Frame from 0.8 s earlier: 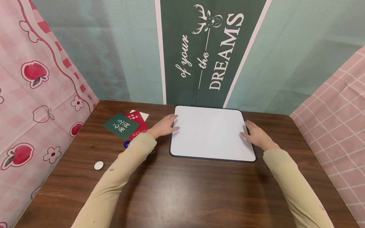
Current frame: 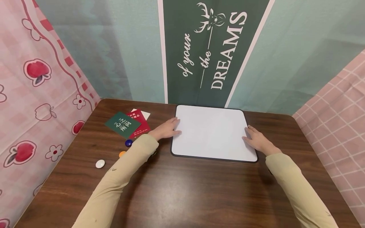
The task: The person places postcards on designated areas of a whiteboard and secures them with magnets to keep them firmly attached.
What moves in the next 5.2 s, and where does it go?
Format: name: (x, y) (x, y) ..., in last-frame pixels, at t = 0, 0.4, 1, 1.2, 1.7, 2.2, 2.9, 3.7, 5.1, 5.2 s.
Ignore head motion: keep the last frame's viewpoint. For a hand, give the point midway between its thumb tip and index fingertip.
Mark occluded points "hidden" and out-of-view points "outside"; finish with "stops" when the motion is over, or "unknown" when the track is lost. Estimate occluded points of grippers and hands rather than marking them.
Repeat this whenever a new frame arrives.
whiteboard with dark frame: (213, 132) (213, 132) (213, 134) (212, 134) (211, 137) (210, 139) (209, 143) (207, 148) (200, 158) (199, 158)
right hand: (250, 134) (250, 134) (250, 136) (250, 137) (250, 139) (250, 142) (250, 146) (249, 151) (243, 163) (243, 163)

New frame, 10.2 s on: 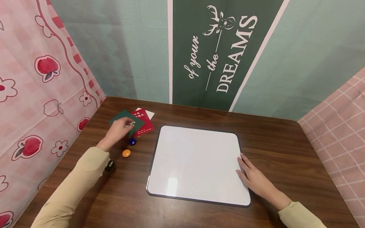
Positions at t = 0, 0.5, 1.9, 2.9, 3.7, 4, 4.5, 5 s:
left hand: (134, 124) (124, 121) (115, 124) (116, 123) (114, 124) (115, 122) (115, 120) (116, 118)

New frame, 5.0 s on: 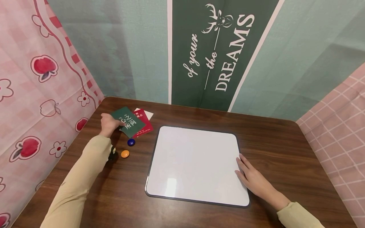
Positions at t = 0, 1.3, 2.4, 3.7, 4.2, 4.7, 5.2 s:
green postcard with Chinese characters: (128, 122) (129, 118) (143, 116) (161, 125) (165, 131) (167, 138) (168, 145)
left hand: (115, 119) (123, 117) (138, 117) (155, 123) (161, 129) (163, 136) (164, 142)

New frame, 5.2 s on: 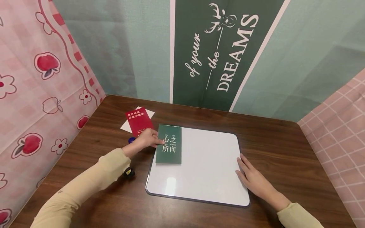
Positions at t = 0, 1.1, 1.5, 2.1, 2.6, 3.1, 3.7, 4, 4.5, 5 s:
green postcard with Chinese characters: (169, 144) (171, 152) stops
left hand: (165, 141) (166, 151) (167, 151) (168, 148) (167, 149) (163, 146) (153, 144) (145, 142) (134, 142) (124, 145)

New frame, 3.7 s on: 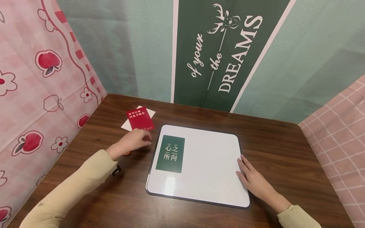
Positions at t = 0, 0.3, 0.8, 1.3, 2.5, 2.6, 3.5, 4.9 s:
white round magnet: (103, 158) (103, 158) (103, 158) (103, 158) (103, 158) (103, 158) (103, 160) (115, 157)
left hand: (153, 144) (145, 142) (135, 142) (124, 144) (108, 154) (107, 154) (105, 160) (117, 157)

